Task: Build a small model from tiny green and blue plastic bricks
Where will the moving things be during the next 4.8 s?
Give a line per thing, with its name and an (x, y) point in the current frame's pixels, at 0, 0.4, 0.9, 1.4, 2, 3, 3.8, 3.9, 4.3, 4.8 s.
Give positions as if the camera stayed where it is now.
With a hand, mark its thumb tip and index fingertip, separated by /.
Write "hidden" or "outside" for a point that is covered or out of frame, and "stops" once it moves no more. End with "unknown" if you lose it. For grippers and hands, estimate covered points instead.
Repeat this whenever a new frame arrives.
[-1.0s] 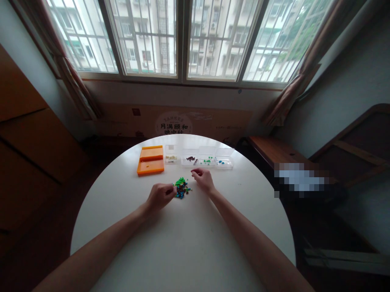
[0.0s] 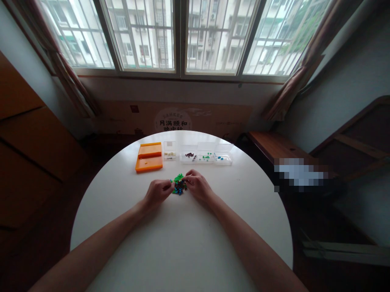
left hand: (173, 184)/(166, 194) (174, 184)/(166, 193) (173, 184)/(165, 193) (174, 184)/(166, 193) (177, 187)/(177, 183) (177, 189)/(177, 188) stops

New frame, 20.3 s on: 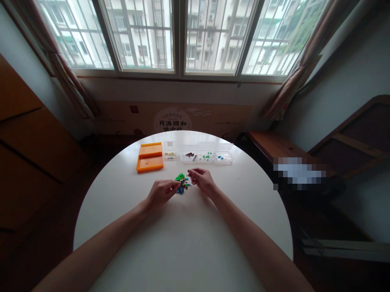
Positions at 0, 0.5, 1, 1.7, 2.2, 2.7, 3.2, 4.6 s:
tiny dark brown brick: (188, 172) (192, 157) hidden hidden hidden hidden hidden hidden
right hand: (190, 171)/(189, 173) (192, 155)/(194, 154) (193, 173)/(189, 171) (189, 179)/(185, 177) (191, 178)/(187, 178) (193, 178)/(187, 174) (191, 176)/(189, 181) (199, 176)/(195, 174)

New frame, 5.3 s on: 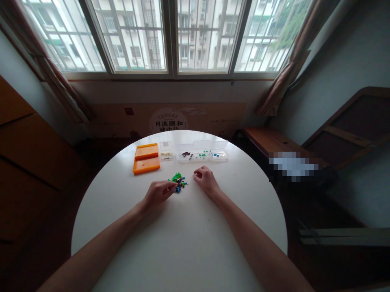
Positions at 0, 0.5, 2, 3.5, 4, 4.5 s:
tiny gray brick: (194, 174) (183, 178) (179, 184) stops
right hand: (196, 176)/(193, 174) (183, 178)/(182, 178) (179, 186)/(178, 187) stops

